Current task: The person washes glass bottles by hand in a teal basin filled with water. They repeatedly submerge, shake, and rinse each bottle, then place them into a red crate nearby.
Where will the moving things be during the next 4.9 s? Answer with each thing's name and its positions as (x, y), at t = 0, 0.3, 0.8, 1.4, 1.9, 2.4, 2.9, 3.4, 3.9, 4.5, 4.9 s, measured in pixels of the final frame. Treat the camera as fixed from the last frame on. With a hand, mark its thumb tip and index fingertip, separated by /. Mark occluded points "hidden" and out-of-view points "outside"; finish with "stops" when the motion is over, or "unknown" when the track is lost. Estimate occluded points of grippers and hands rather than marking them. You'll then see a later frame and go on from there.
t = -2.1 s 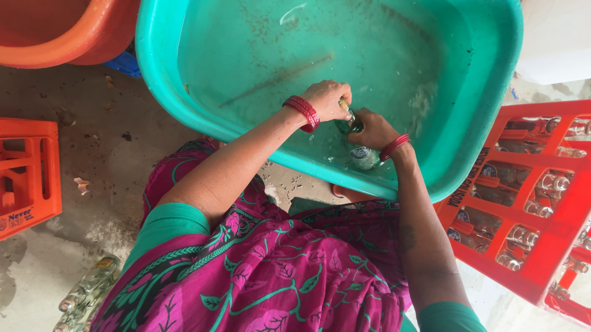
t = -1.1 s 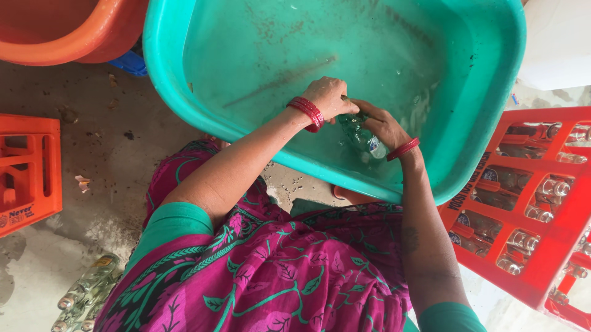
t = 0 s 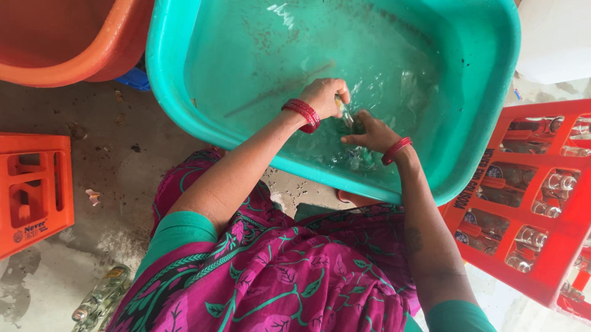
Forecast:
clear glass bottle with blue label: (355, 135) (379, 100) (440, 53) (425, 98) (448, 126) (452, 116) (455, 113) (433, 106) (427, 111) (423, 114) (410, 71)
left hand: (339, 113)/(342, 100) (359, 68)/(360, 47) (345, 37)/(348, 21) (343, 66)/(349, 51) (326, 57)/(331, 43) (326, 58)/(332, 44) (325, 59)/(332, 46) (327, 58)/(334, 43) (329, 60)/(337, 45) (330, 62)/(338, 47) (372, 128)/(365, 64)
right hand: (344, 139)/(353, 122) (378, 101)/(374, 89) (466, 49)/(435, 40) (413, 95)/(405, 90) (422, 122)/(429, 109) (420, 112)/(431, 110) (425, 100)/(436, 103) (410, 102)/(414, 103) (401, 94)/(412, 107) (398, 95)/(409, 99) (419, 62)/(423, 46)

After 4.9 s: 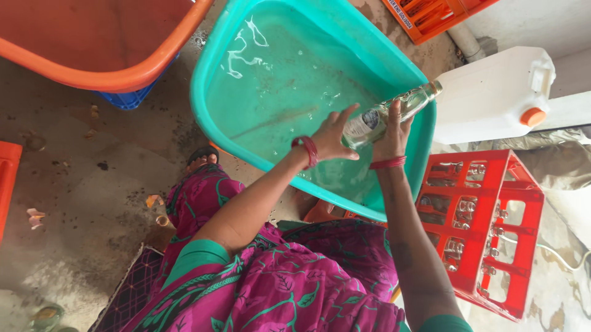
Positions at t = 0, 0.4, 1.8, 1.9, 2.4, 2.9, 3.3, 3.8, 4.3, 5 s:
clear glass bottle with blue label: (389, 114) (393, 124) (397, 150) (398, 150) (400, 150) (376, 112) (371, 118) (381, 133) (387, 145) (390, 142)
left hand: (356, 154)/(354, 105) (358, 149)/(376, 147) (338, 118)/(341, 109) (338, 118)/(341, 109) (339, 119)/(342, 110) (352, 149)/(354, 104) (356, 146)/(372, 139) (344, 134)/(341, 120) (341, 136)/(339, 122) (347, 135)/(340, 135)
right hand: (398, 108)/(397, 99) (407, 116)/(380, 100) (374, 137)/(379, 146) (374, 137)/(379, 146) (378, 137)/(384, 147) (381, 104)/(383, 100) (386, 113)/(361, 104) (370, 128)/(378, 115) (371, 142)/(377, 121) (369, 138)/(374, 125)

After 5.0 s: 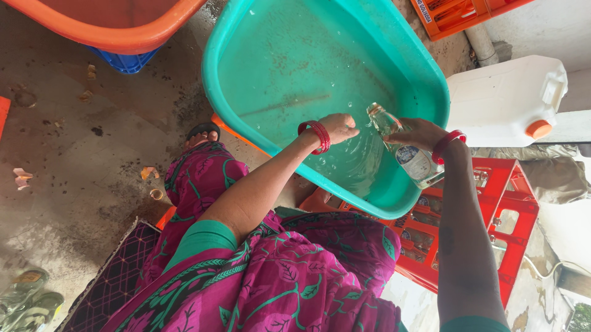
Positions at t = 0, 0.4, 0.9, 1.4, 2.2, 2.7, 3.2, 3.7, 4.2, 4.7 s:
clear glass bottle with blue label: (404, 146) (336, 114) (319, 82) (328, 102) (336, 95) (329, 100) (338, 96) (332, 98) (339, 108) (334, 97)
left hand: (360, 131)/(351, 129) (357, 98)/(351, 101) (322, 77)/(315, 78) (331, 94)/(333, 89) (334, 100)/(333, 72) (331, 94)/(327, 68) (324, 69)/(325, 70) (332, 82)/(334, 78) (338, 95)/(347, 87) (327, 94)/(334, 67)
right hand: (385, 139)/(390, 125) (391, 116)/(383, 114) (330, 119)/(346, 91) (372, 126)/(363, 125) (342, 118)/(348, 87) (362, 134)/(359, 129) (336, 141)/(359, 107) (378, 123)/(372, 123) (368, 117)/(365, 94) (370, 108)/(362, 102)

